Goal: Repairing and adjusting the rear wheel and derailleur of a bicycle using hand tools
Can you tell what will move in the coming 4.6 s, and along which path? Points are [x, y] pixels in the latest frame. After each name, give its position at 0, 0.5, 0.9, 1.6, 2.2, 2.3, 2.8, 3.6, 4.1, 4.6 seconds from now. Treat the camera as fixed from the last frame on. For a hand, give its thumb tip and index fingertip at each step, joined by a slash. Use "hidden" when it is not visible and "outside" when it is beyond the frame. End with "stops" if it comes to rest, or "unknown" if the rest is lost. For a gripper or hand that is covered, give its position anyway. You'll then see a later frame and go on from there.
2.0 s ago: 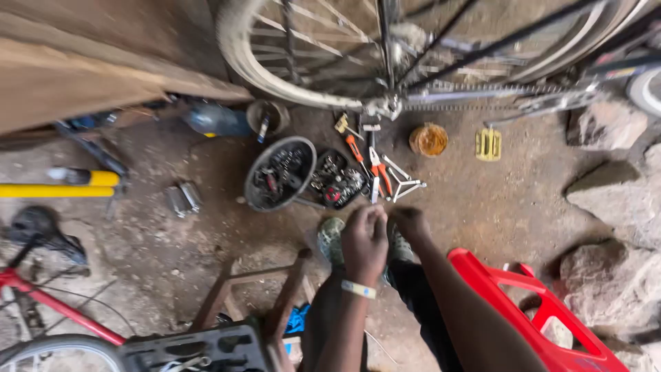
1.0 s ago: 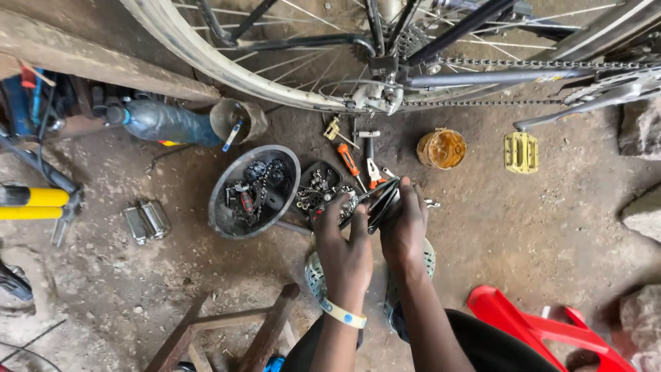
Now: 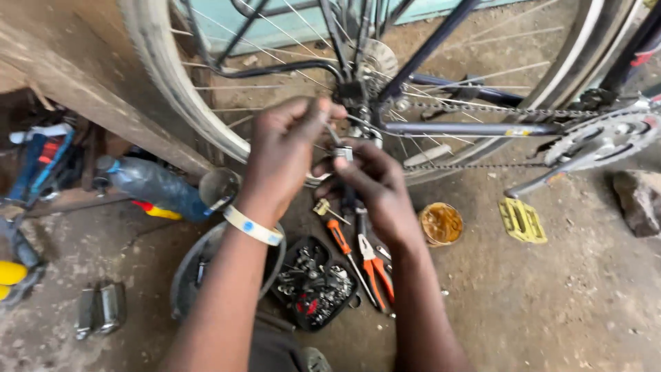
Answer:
folding hex key multi-tool: [346, 174] [376, 147] [386, 148] [351, 187] [356, 187] [350, 193] [343, 176] [340, 170] [346, 172] [350, 169]
left hand: [323, 99]/[339, 107] [372, 170]/[354, 153] [378, 159]/[370, 150] [327, 167]/[342, 146] [342, 139]/[334, 127] [335, 112]/[323, 102] [378, 65]/[329, 38] [371, 76]/[331, 56] [377, 72]/[325, 54] [379, 63]/[342, 46]
right hand: [337, 163]/[332, 144] [408, 146]/[391, 126] [408, 153]/[391, 131] [352, 149]/[356, 137] [375, 143]/[340, 160] [369, 142]/[343, 161] [359, 145]/[349, 158] [363, 131]/[360, 143] [378, 133]/[351, 136] [369, 142]/[355, 152]

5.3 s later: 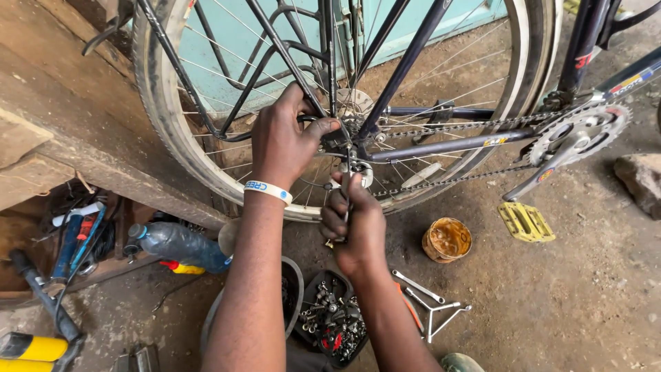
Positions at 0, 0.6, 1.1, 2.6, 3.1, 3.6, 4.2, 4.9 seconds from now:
folding hex key multi-tool: [346, 202] [340, 196] [344, 195] [343, 192] [349, 192] [362, 197] [390, 209] outside
left hand: [336, 124]/[314, 105] [332, 122]/[307, 107] [336, 143]/[308, 101] [322, 141]/[311, 106] [314, 142]/[309, 106] [322, 139]/[309, 107] [339, 149]/[309, 101] [392, 12]/[373, 13]
right hand: [358, 173]/[334, 173] [344, 181]/[327, 174] [357, 177]/[335, 171] [341, 183]/[341, 184] [359, 174]/[355, 184] [360, 177]/[368, 179] [419, 168]/[398, 159] outside

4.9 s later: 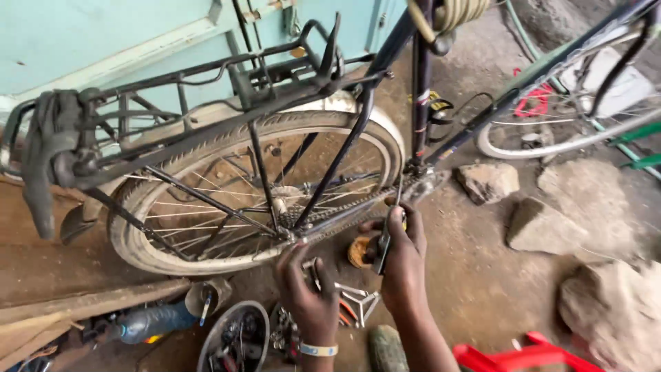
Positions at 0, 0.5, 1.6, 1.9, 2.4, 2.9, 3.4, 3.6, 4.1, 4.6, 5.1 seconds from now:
folding hex key multi-tool: [386, 242] hidden [422, 98] [432, 112] [437, 106] [439, 94] [439, 100] [434, 94] [441, 96] [447, 85] [446, 88]
left hand: [317, 259]/[306, 246] [405, 66]/[435, 5] [390, 56]/[399, 30] [391, 56]/[401, 33] [399, 43]/[406, 31] [396, 47]/[405, 34] [394, 46]/[406, 24] [393, 48]/[405, 24] [426, 18]/[418, 1] [421, 70]/[418, 67] [418, 71]/[417, 67]
right hand: [396, 208]/[385, 203] [432, 89]/[421, 105] [417, 74]/[408, 89] [437, 59]/[402, 94] [433, 80]/[431, 88] [440, 81]/[423, 78] [435, 93]/[431, 92] [438, 88]/[423, 96] [448, 86]/[427, 91] [441, 83]/[436, 73] [439, 82]/[433, 69]

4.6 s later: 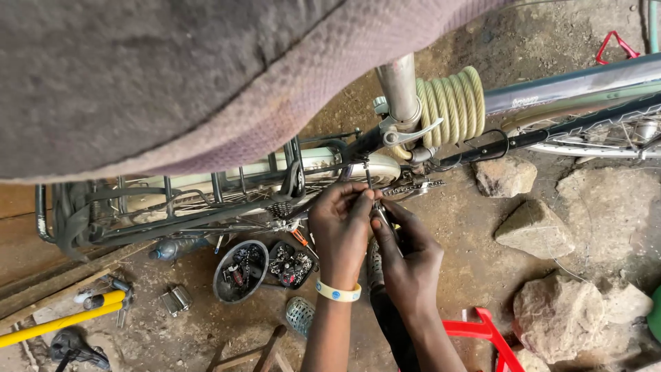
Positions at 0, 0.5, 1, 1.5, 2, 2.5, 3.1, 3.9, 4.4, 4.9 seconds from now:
left hand: [372, 193]/[369, 189] [369, 192]/[369, 189] [367, 188]/[366, 182] [370, 183]/[368, 184] [339, 188]/[346, 148] [350, 170]/[351, 168] [349, 170]/[352, 167] [343, 174]/[354, 142] [343, 177]/[354, 143] [345, 172]/[352, 142]
right hand: [377, 224]/[383, 201] [375, 223]/[381, 199] [368, 219]/[374, 197] [378, 216]/[383, 194] [381, 203]/[369, 202] [387, 202]/[359, 221] [387, 204]/[371, 213] [386, 207]/[366, 210] [389, 207]/[371, 215] [388, 201]/[373, 214]

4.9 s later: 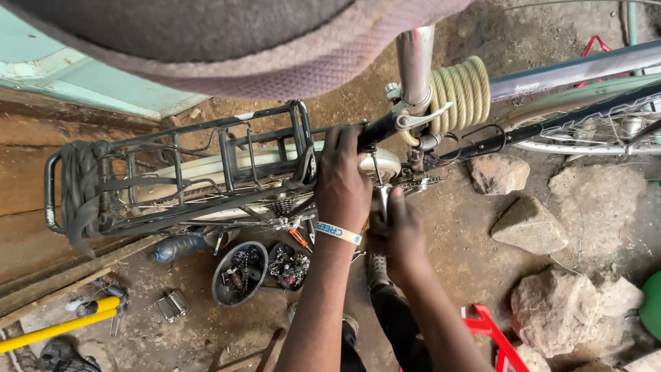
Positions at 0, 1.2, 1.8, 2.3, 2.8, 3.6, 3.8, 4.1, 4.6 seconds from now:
folding hex key multi-tool: [384, 209] [386, 208] [386, 218] [388, 222] [390, 218] [388, 207] [386, 216] [391, 213] [385, 207]
left hand: [354, 161]/[361, 130] [355, 162]/[362, 132] [367, 153]/[363, 133] stops
right hand: [395, 189]/[379, 205] [400, 193]/[379, 200] [403, 186]/[373, 204] [392, 198]/[379, 205] [386, 199]/[379, 201] [399, 185]/[377, 196] [386, 200]/[381, 199] [390, 192]/[390, 211] [397, 188]/[380, 201]

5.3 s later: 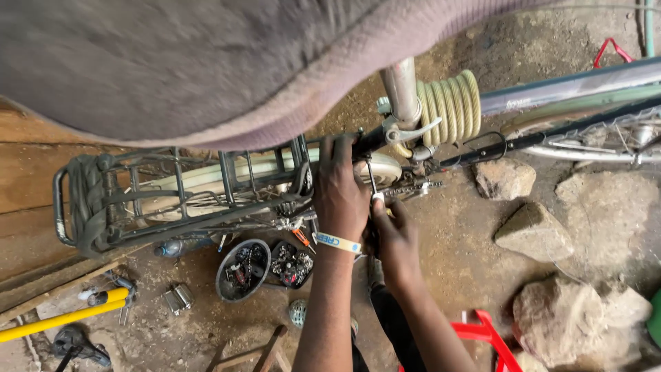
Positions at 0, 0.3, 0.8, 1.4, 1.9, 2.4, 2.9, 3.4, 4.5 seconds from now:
folding hex key multi-tool: [376, 217] [373, 215] [374, 217] [389, 250] [394, 232] [388, 210] [378, 202] [381, 206] [377, 201]
left hand: [360, 167]/[357, 142] [351, 173]/[356, 142] [350, 171]/[356, 140] [373, 208]/[375, 183] [380, 182]/[387, 186] [377, 177]/[379, 172] [377, 181]/[381, 172] [376, 178]/[378, 172] [354, 181]/[358, 160]
right hand: [378, 202]/[366, 208] [378, 197]/[365, 223] [393, 190]/[371, 225] [393, 216]/[380, 229] [378, 215]/[374, 228] [382, 220]/[383, 204] [390, 207]/[394, 206] [389, 212]/[395, 206] [395, 206]/[394, 192]

